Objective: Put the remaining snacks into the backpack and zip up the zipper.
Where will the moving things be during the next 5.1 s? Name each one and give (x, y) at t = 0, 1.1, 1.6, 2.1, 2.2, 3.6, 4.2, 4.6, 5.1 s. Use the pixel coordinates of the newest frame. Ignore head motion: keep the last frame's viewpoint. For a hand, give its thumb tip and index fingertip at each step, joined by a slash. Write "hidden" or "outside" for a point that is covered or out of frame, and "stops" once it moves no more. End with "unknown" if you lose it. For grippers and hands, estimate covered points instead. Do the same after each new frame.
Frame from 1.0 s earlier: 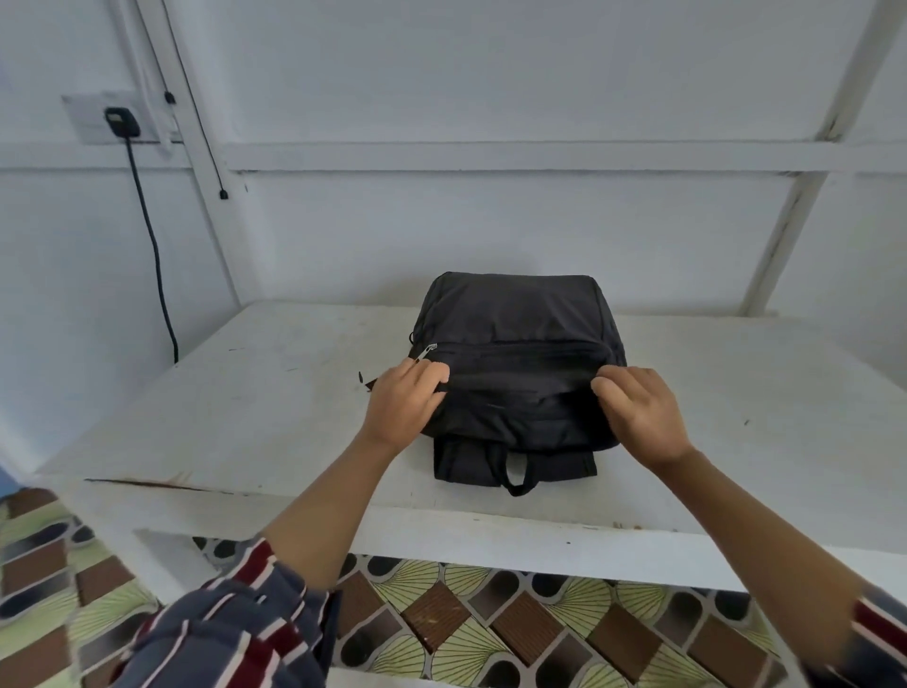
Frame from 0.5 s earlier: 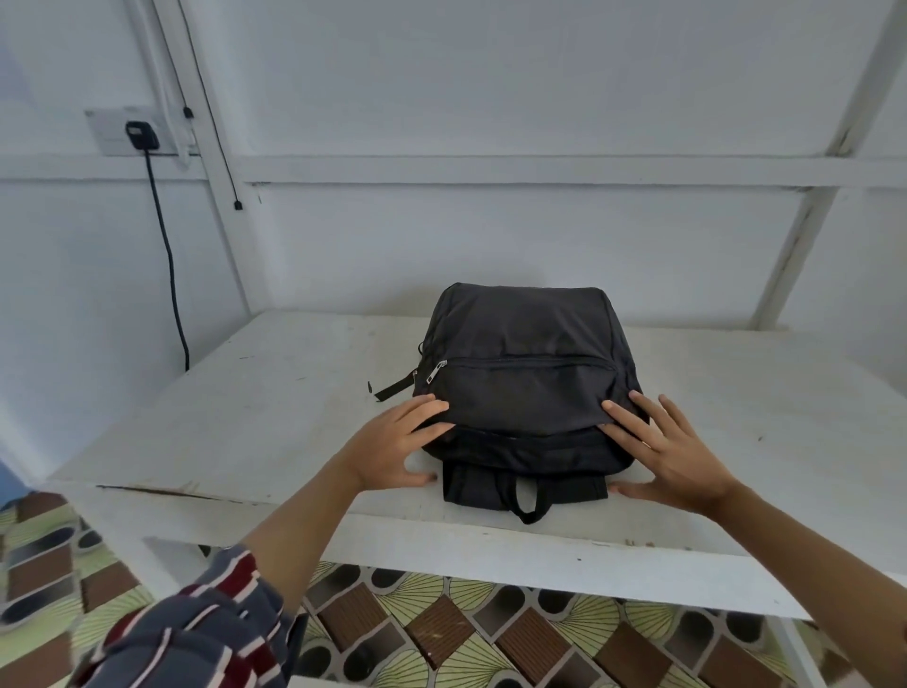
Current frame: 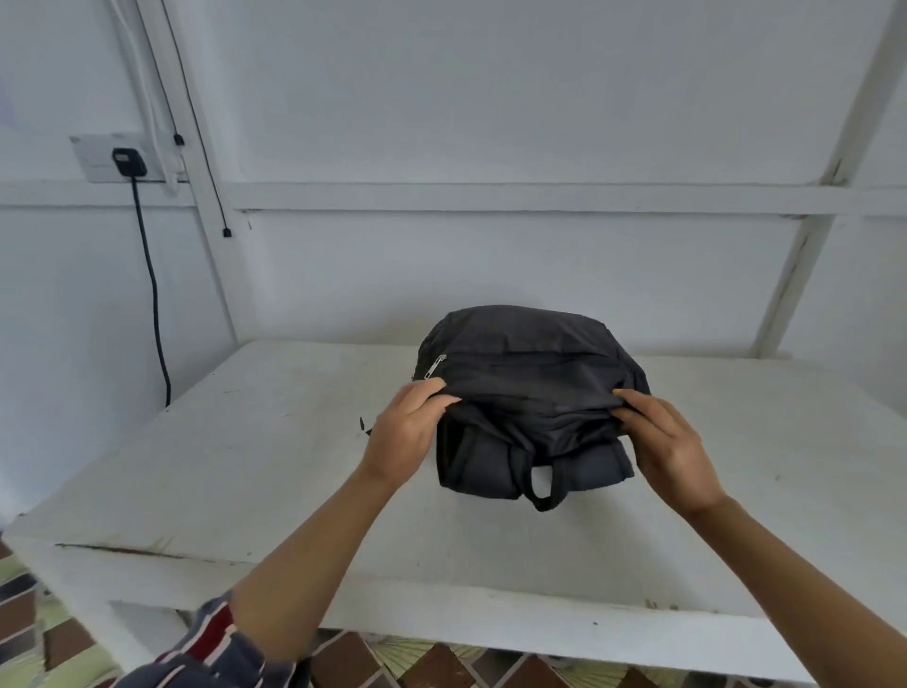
black backpack: (531, 397) (524, 269) (523, 267) (519, 278) (519, 276) (521, 270) (521, 269) stops
left hand: (439, 400)/(454, 392) (460, 160)/(457, 187) (470, 179)/(460, 186) (464, 225)/(451, 219) (460, 255)/(440, 245) (470, 174)/(465, 187) (463, 170)/(447, 172) (513, 196)/(494, 167) (513, 205)/(498, 173)
right hand: (636, 420)/(615, 401) (623, 162)/(615, 188) (617, 154)/(615, 182) (596, 193)/(611, 187) (594, 223)/(628, 212) (588, 178)/(601, 181) (597, 169)/(597, 161) (539, 191)/(558, 160) (542, 200)/(562, 167)

